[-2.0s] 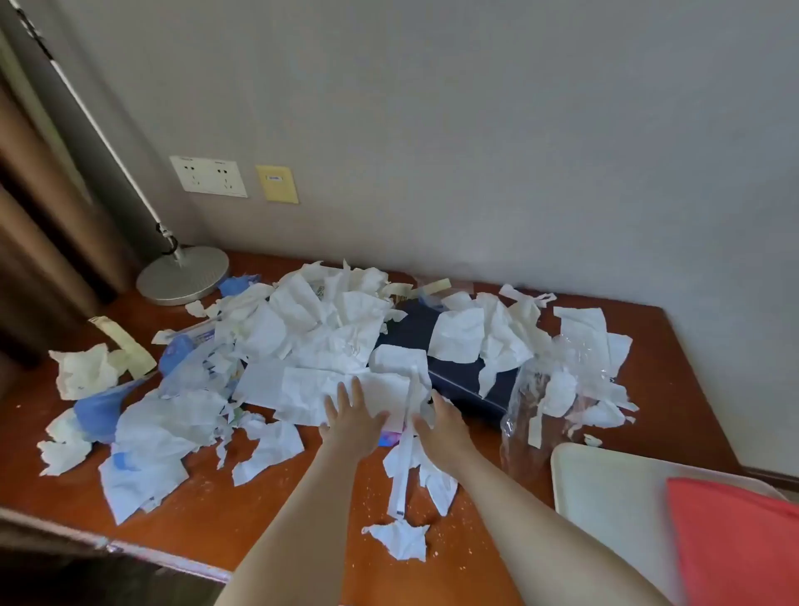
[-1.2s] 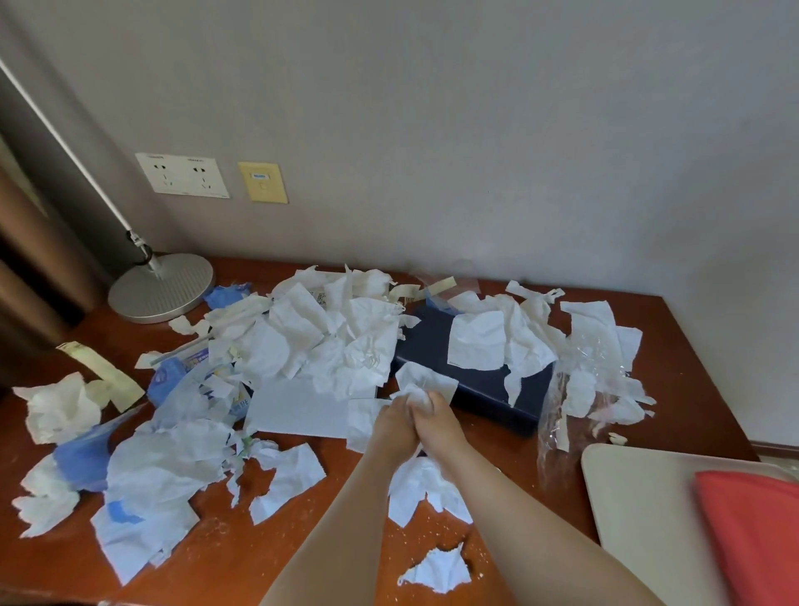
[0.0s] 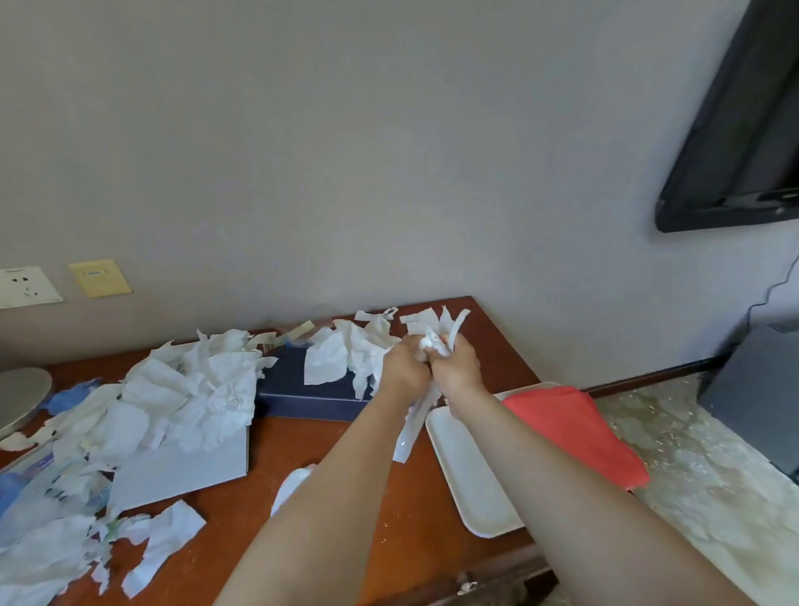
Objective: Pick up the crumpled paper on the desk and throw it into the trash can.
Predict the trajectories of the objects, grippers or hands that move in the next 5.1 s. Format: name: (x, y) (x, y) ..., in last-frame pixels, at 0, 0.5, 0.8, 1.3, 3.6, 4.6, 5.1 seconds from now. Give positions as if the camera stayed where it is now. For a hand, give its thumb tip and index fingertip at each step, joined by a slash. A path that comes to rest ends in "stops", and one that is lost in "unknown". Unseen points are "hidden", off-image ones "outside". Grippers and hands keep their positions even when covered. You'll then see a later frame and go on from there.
crumpled white tissues with long strip: (432, 342) (632, 381) (689, 387) (681, 338) (527, 488) (586, 458) (586, 458)
left hand: (421, 355)/(430, 342) (619, 387)/(628, 387) (674, 391)/(682, 399) (668, 345)/(670, 343) (527, 497)/(519, 498) (571, 421)/(556, 401) (564, 350)/(544, 329)
right hand: (429, 347)/(432, 337) (618, 375)/(615, 363) (673, 385)/(671, 379) (671, 343)/(667, 338) (530, 495)/(529, 500) (583, 405)/(569, 395) (578, 317)/(560, 304)

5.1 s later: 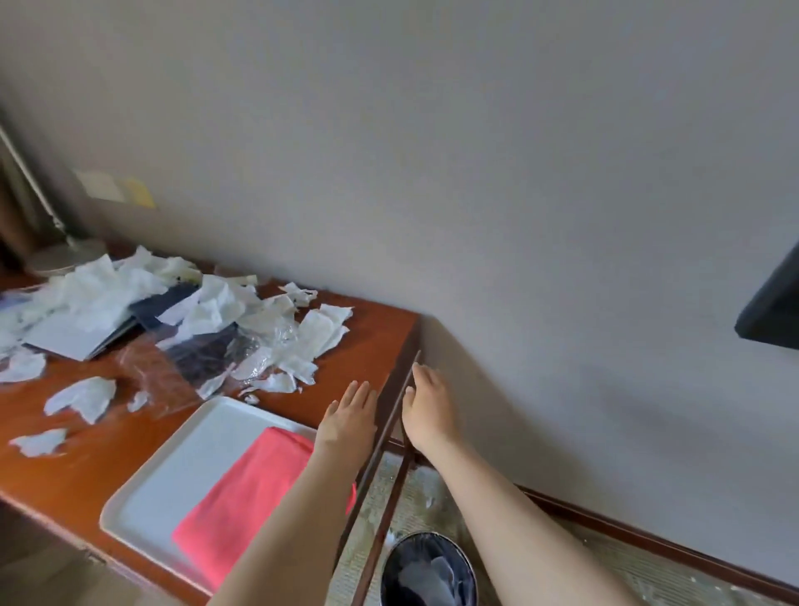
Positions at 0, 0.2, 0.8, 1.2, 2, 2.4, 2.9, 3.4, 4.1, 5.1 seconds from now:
clear plastic wrapper with white paper: (256, 356) (256, 356) (256, 356) (256, 356) (276, 353) (278, 349) (275, 330) (279, 358) (279, 340) (400, 436)
left hand: (372, 414)/(373, 377) (319, 408)/(318, 372) (245, 370)/(227, 326) (257, 374)/(243, 338) (258, 388)/(272, 356) (264, 372)/(282, 350) (261, 365)/(281, 326) (265, 383)/(272, 354) (287, 360)/(305, 335) (433, 488)/(450, 431)
right hand: (411, 383)/(416, 357) (372, 369)/(378, 343) (278, 353)/(290, 336) (274, 353)/(291, 332) (260, 350)/(287, 347) (269, 340)/(284, 339) (277, 322)/(291, 318) (294, 370)/(317, 344) (299, 347)/(322, 338) (445, 455)/(467, 431)

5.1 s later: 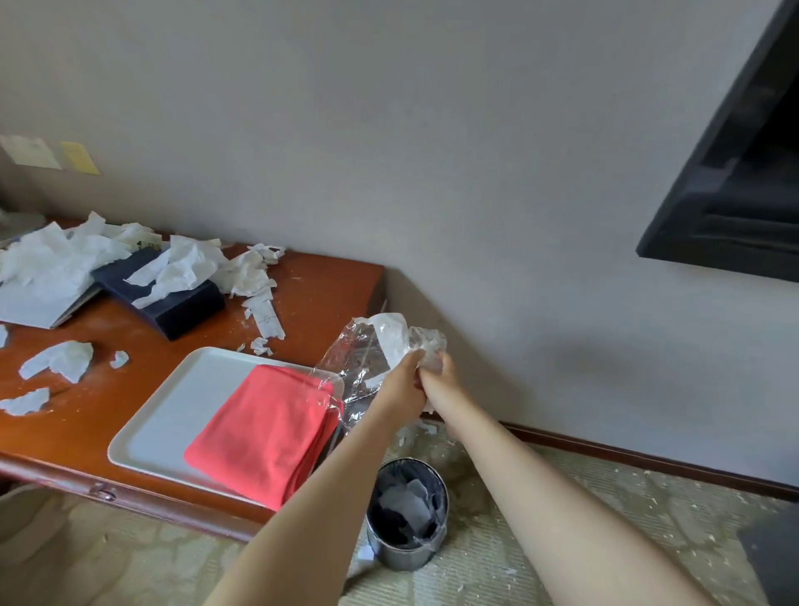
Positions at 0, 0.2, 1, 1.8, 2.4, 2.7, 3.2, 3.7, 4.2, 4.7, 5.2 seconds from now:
clear plastic wrapper with white paper: (381, 352) (412, 383) (414, 489) (411, 493) (418, 507) (418, 509) (416, 507) (406, 490) (406, 490) (406, 490) hidden
small white paper scrap: hidden hidden (472, 495) (472, 495) (472, 495) (475, 496) (467, 470) hidden hidden hidden hidden
left hand: (411, 386)/(421, 344) (434, 418)/(440, 379) (408, 514)/(413, 494) (406, 502)/(399, 503) (420, 520)/(415, 506) (414, 525)/(407, 510) (413, 526)/(404, 501) (393, 504)/(389, 478) (391, 510)/(403, 477) (382, 383)/(387, 377) (230, 365)/(224, 340)
right hand: (419, 363)/(434, 347) (440, 394)/(456, 382) (409, 504)/(406, 508) (409, 499)/(412, 496) (466, 496)/(473, 483) (469, 499)/(475, 490) (472, 473)/(469, 466) (409, 503)/(406, 487) (406, 506)/(411, 482) (411, 373)/(405, 376) (289, 352)/(290, 312)

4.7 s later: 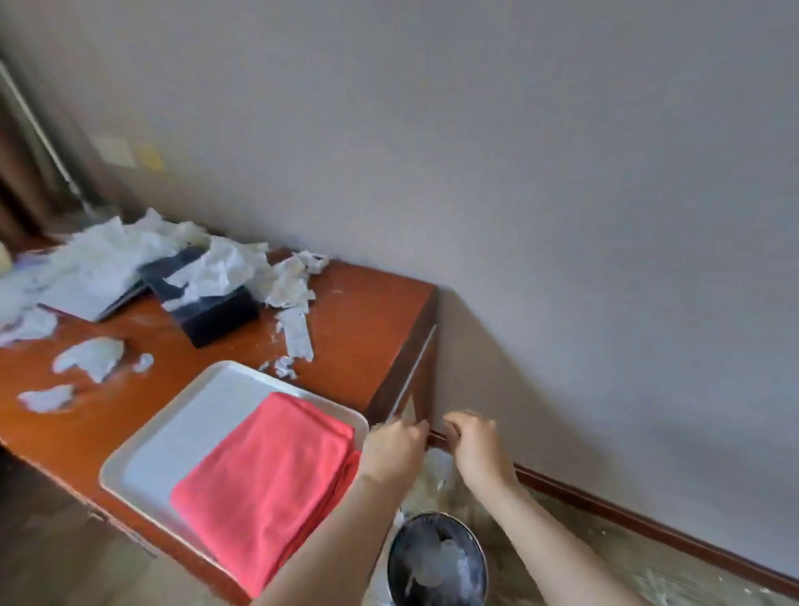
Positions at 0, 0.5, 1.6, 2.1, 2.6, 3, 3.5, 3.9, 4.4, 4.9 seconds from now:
crumpled tissue with printed paper slip: (288, 287) (288, 287) (288, 287) (288, 287) (284, 280) (293, 276) (289, 273) (297, 288) (289, 278) (281, 266)
left hand: (412, 436)/(420, 428) (235, 389)/(235, 358) (267, 350)/(279, 330) (268, 358)/(274, 362) (270, 292)/(277, 283) (288, 299)/(295, 264) (293, 309)/(305, 283) (297, 308)/(306, 287) (286, 300)/(300, 282) (285, 286)/(290, 281)
right hand: (452, 427)/(443, 428) (301, 384)/(309, 333) (296, 351)/(290, 346) (307, 328)/(303, 320) (292, 298)/(292, 290) (299, 296)/(303, 287) (292, 254)/(300, 249) (300, 255)/(298, 251) (297, 274)/(295, 277) (283, 278)/(279, 282)

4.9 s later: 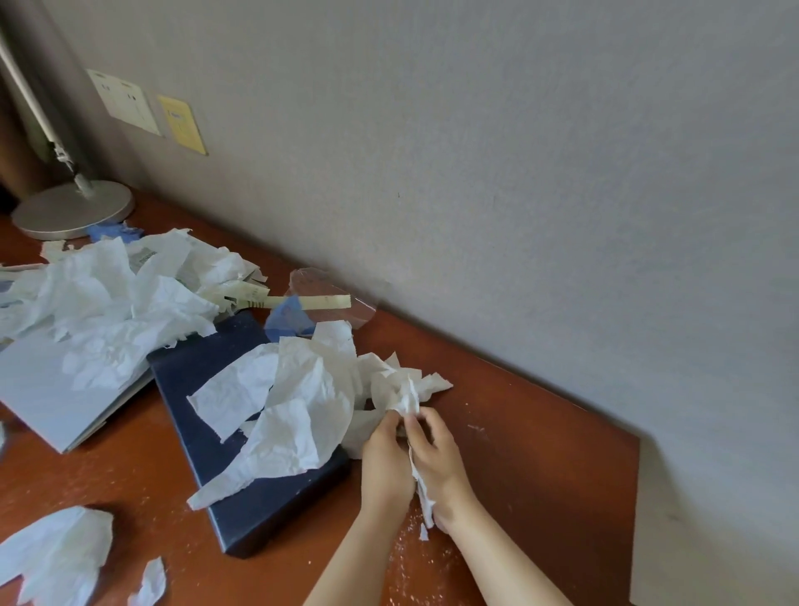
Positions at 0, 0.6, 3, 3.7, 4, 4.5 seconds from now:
crumpled tissue with printed paper slip: (402, 391) (444, 447) outside outside hidden hidden
left hand: (402, 425)/(420, 433) (433, 484)/(458, 498) outside outside outside outside/(387, 519)
right hand: (402, 413)/(391, 415) (442, 471)/(429, 459) outside outside outside outside/(487, 571)

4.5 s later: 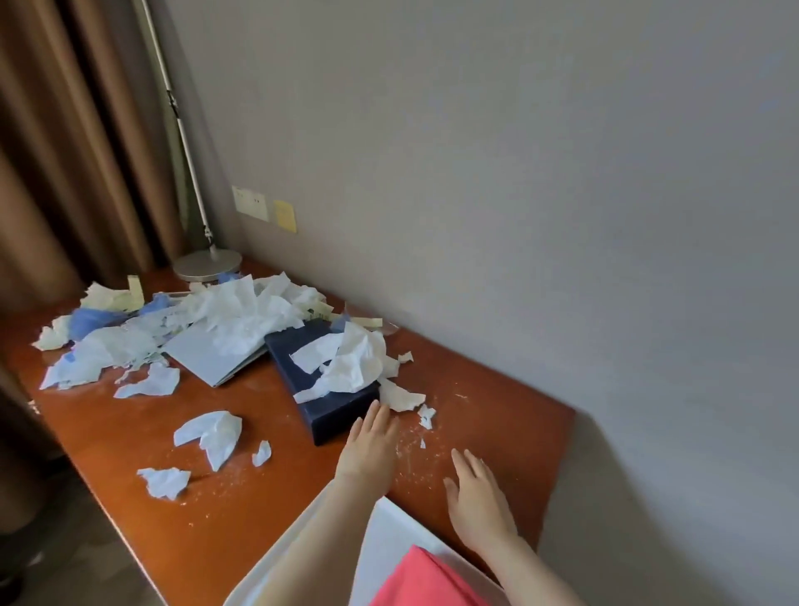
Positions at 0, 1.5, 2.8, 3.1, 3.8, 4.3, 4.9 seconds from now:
large crumpled white tissue: (346, 359) (396, 369) outside outside outside hidden hidden
left hand: (387, 443)/(399, 401) (402, 396)/(407, 394) outside outside outside outside/(649, 573) (362, 605)/(353, 534)
right hand: (448, 471)/(453, 440) (414, 390)/(396, 398) outside outside outside outside/(712, 575) (503, 585)/(496, 519)

